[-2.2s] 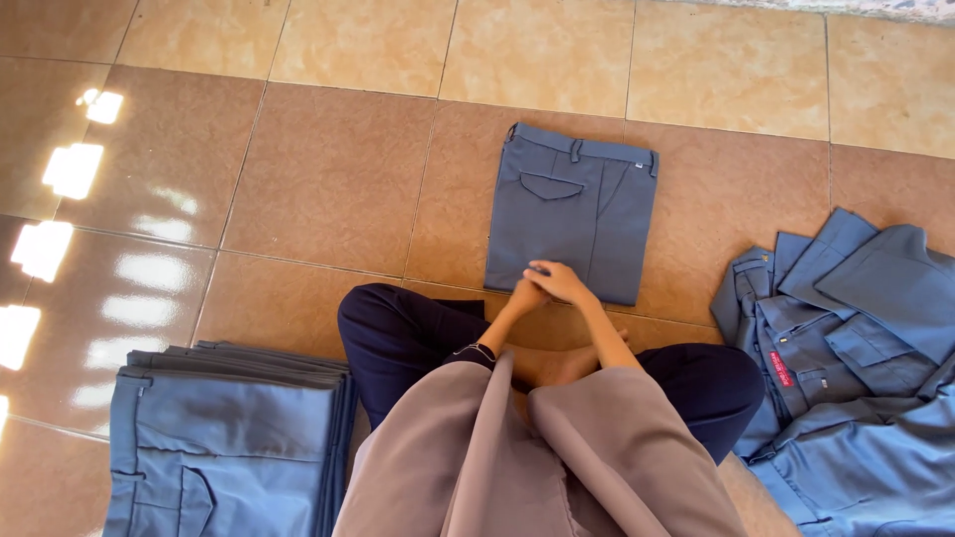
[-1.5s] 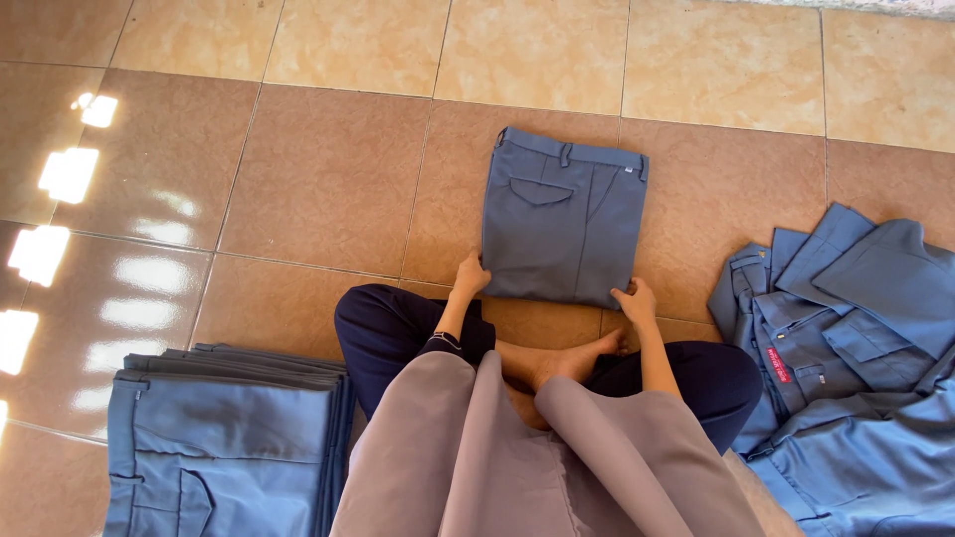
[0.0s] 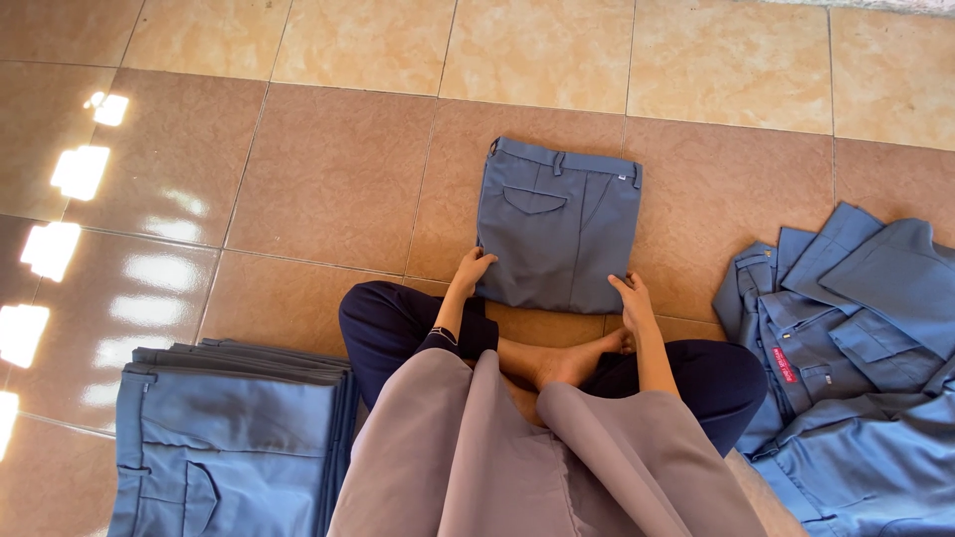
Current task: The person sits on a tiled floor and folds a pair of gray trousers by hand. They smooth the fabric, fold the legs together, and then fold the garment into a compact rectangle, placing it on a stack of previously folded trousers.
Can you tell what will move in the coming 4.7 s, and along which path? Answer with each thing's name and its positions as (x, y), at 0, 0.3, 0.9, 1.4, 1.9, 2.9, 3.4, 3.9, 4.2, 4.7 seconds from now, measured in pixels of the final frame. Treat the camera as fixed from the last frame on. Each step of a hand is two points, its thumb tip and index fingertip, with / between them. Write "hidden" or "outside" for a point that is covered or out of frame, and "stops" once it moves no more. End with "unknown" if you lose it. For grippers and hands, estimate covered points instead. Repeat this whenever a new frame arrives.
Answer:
folded gray-blue trousers: (557, 227) (556, 228) (555, 231) (553, 230) (554, 231) (556, 243) (557, 246) (525, 225) (440, 222) (254, 349)
left hand: (500, 257)/(494, 253) (503, 265)/(483, 263) (497, 276)/(485, 271) (497, 269)/(480, 271) (498, 269)/(479, 271) (502, 264)/(483, 251) (491, 235)/(488, 228) (431, 225)/(429, 213) (327, 273)/(331, 256) (154, 493)/(173, 489)
right hand: (607, 274)/(614, 267) (597, 284)/(605, 281) (597, 287)/(610, 278) (599, 276)/(620, 273) (593, 276)/(618, 272) (608, 288)/(611, 285) (607, 253)/(615, 256) (594, 221)/(602, 208) (515, 206)/(517, 183) (332, 281)/(314, 269)

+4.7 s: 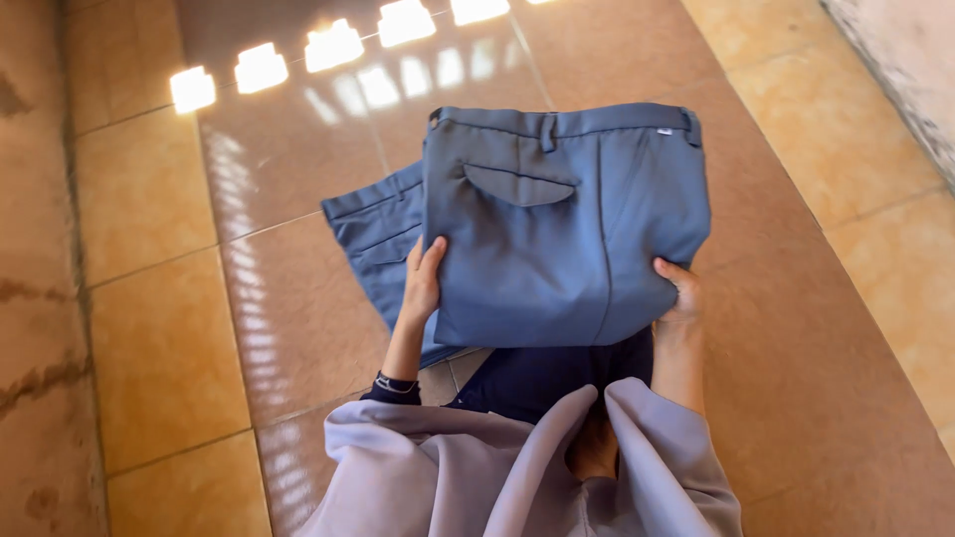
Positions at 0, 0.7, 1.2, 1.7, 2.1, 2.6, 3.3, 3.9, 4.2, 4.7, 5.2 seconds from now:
folded gray-blue trousers: (561, 227) (439, 245) (435, 247) (440, 241) (440, 241) (440, 241) (440, 241) (440, 241) (440, 241) hidden hidden
left hand: (443, 232)/(448, 243) (396, 296)/(370, 294) (394, 306)/(360, 281) (418, 265)/(382, 249) unknown
right hand: (665, 260)/(653, 235) (510, 251)/(510, 249) (500, 254)/(515, 218) (449, 259)/(458, 220) (450, 259)/(459, 220) (465, 254)/(474, 214) (690, 276)/(740, 245) (866, 467)/(942, 479) outside outside outside

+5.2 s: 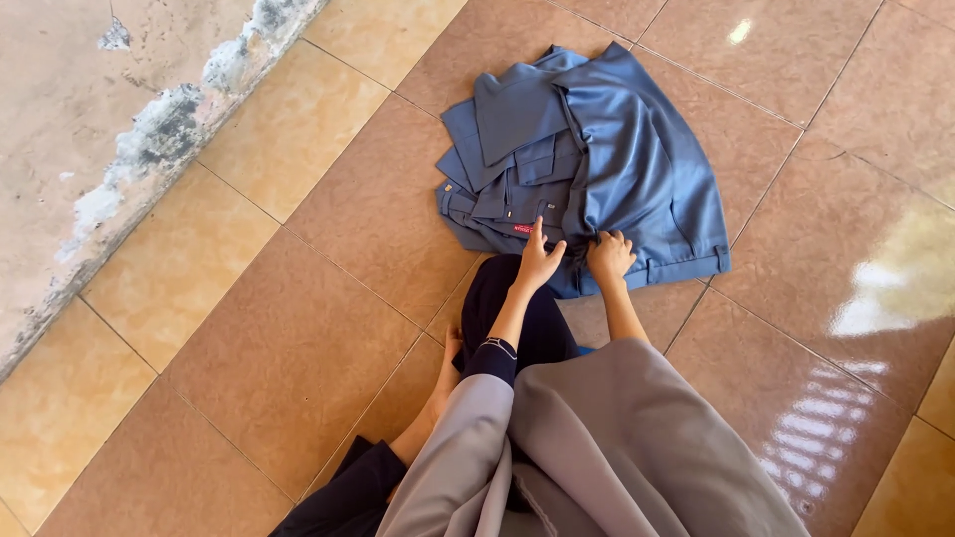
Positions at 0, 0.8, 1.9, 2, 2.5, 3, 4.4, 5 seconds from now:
loose gray-blue trousers: (627, 157) (573, 166) (542, 206) (540, 208) (550, 222) (553, 211) (322, 335) (339, 331)
left hand: (564, 244)/(540, 215) (529, 214)/(516, 210) (526, 208)/(538, 176) (530, 212)/(539, 181) (561, 250)/(565, 223) (549, 224)/(507, 188) (300, 396)/(247, 397) (325, 391)/(299, 407)
right hand: (590, 242)/(597, 236) (542, 259)/(534, 257) (590, 257)/(577, 210) (589, 261)/(578, 177) (569, 243)/(596, 174) (563, 207)/(591, 176) (366, 332)/(333, 325) (388, 336)/(396, 324)

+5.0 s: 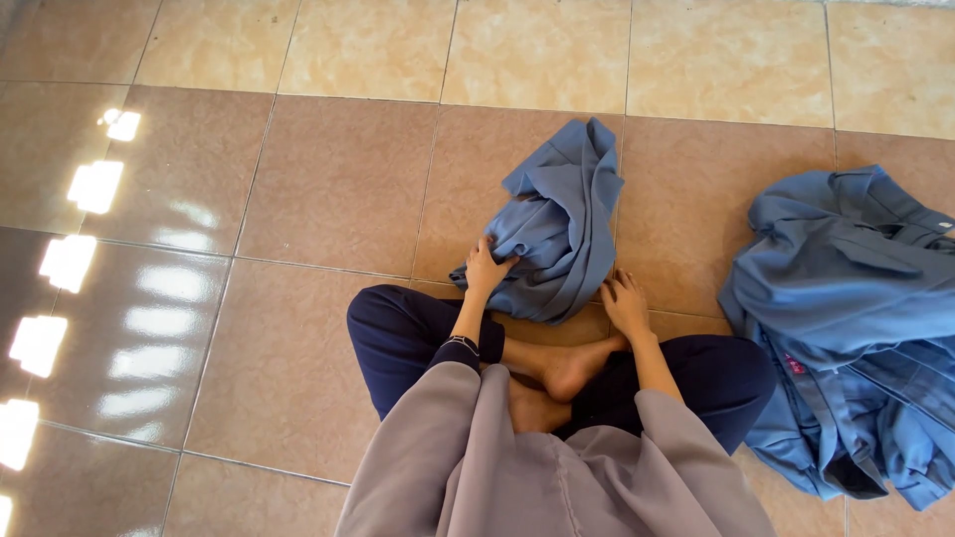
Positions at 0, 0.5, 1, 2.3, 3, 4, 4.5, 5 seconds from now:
loose gray-blue trousers: (552, 227) (551, 210) (553, 232) (557, 238) (577, 245) (560, 231) (570, 244) (559, 249)
left hand: (520, 256)/(492, 241) (495, 214)/(487, 202) (448, 250)/(457, 263) (482, 251)/(484, 254) (515, 256)/(522, 250) (484, 212)/(470, 191) (516, 212)/(496, 199) (459, 205)/(451, 196)
right hand: (598, 282)/(605, 280) (599, 289)/(608, 259) (664, 282)/(677, 274) (600, 293)/(610, 259) (607, 253)/(582, 256) (601, 196)/(613, 185) (513, 244)/(504, 205) (528, 253)/(538, 208)

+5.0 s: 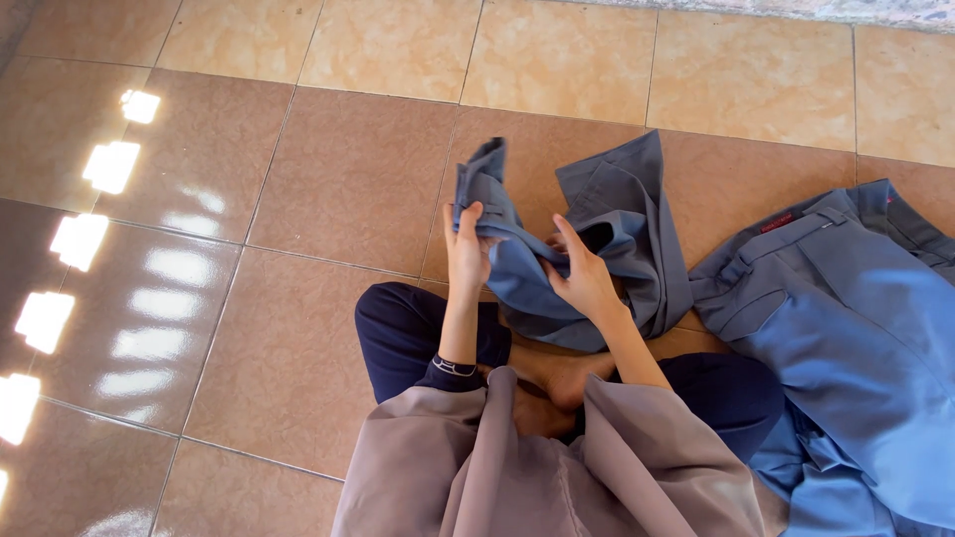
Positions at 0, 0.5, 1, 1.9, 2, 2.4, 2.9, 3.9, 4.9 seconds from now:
loose gray-blue trousers: (575, 257) (555, 251) (564, 222) (581, 208) (579, 207) (574, 203) (551, 205) (531, 194) (565, 157)
left hand: (477, 207)/(468, 197) (446, 193)/(432, 180) (463, 202)/(448, 165) (469, 220)/(441, 214) (523, 239)/(510, 222) (523, 239)/(532, 209) (543, 196)/(556, 192) (486, 132)/(495, 122) (411, 136)/(388, 101)
right hand: (543, 260)/(557, 214) (577, 286)/(577, 275) (622, 215)/(616, 216) (612, 258)/(614, 258) (609, 252)/(610, 248) (591, 254)/(599, 254) (585, 250)/(607, 239) (562, 340)/(576, 336) (790, 220)/(804, 205)

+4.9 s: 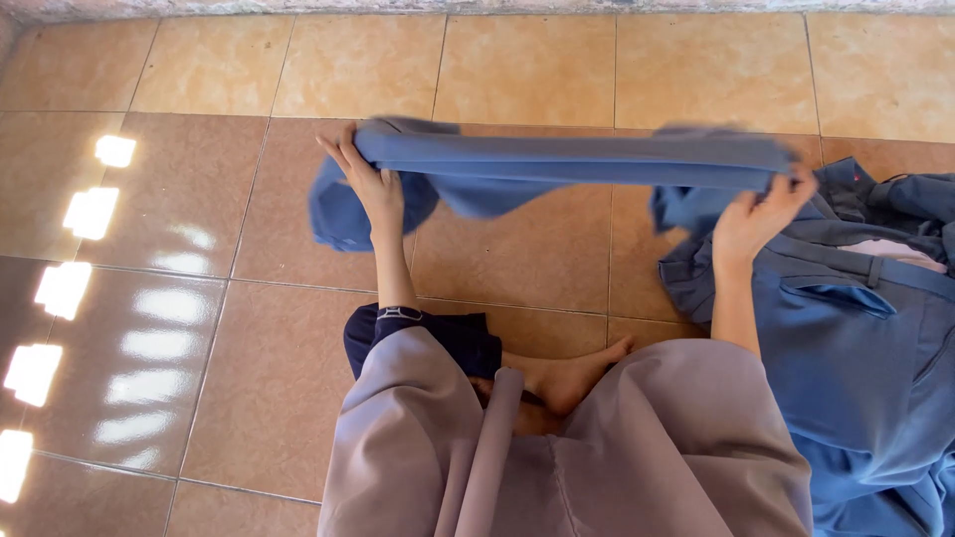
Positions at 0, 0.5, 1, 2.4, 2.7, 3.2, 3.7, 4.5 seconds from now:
loose gray-blue trousers: (530, 164) (529, 218) (527, 223) (448, 218) (448, 218) (448, 220) (450, 220) (487, 230)
left hand: (378, 157)/(352, 125) (403, 255)/(403, 256) (505, 282)/(476, 245) (456, 272)/(450, 268) (461, 281)/(456, 275) (463, 281)/(457, 273) (468, 285)/(463, 279) (493, 290)/(462, 259)
right hand: (752, 206)/(764, 191) (643, 288)/(642, 283) (627, 301)/(631, 289) (647, 288)/(653, 270) (647, 292)/(650, 287) (661, 277)/(680, 280) (664, 272)/(671, 272) (747, 244)/(738, 232)

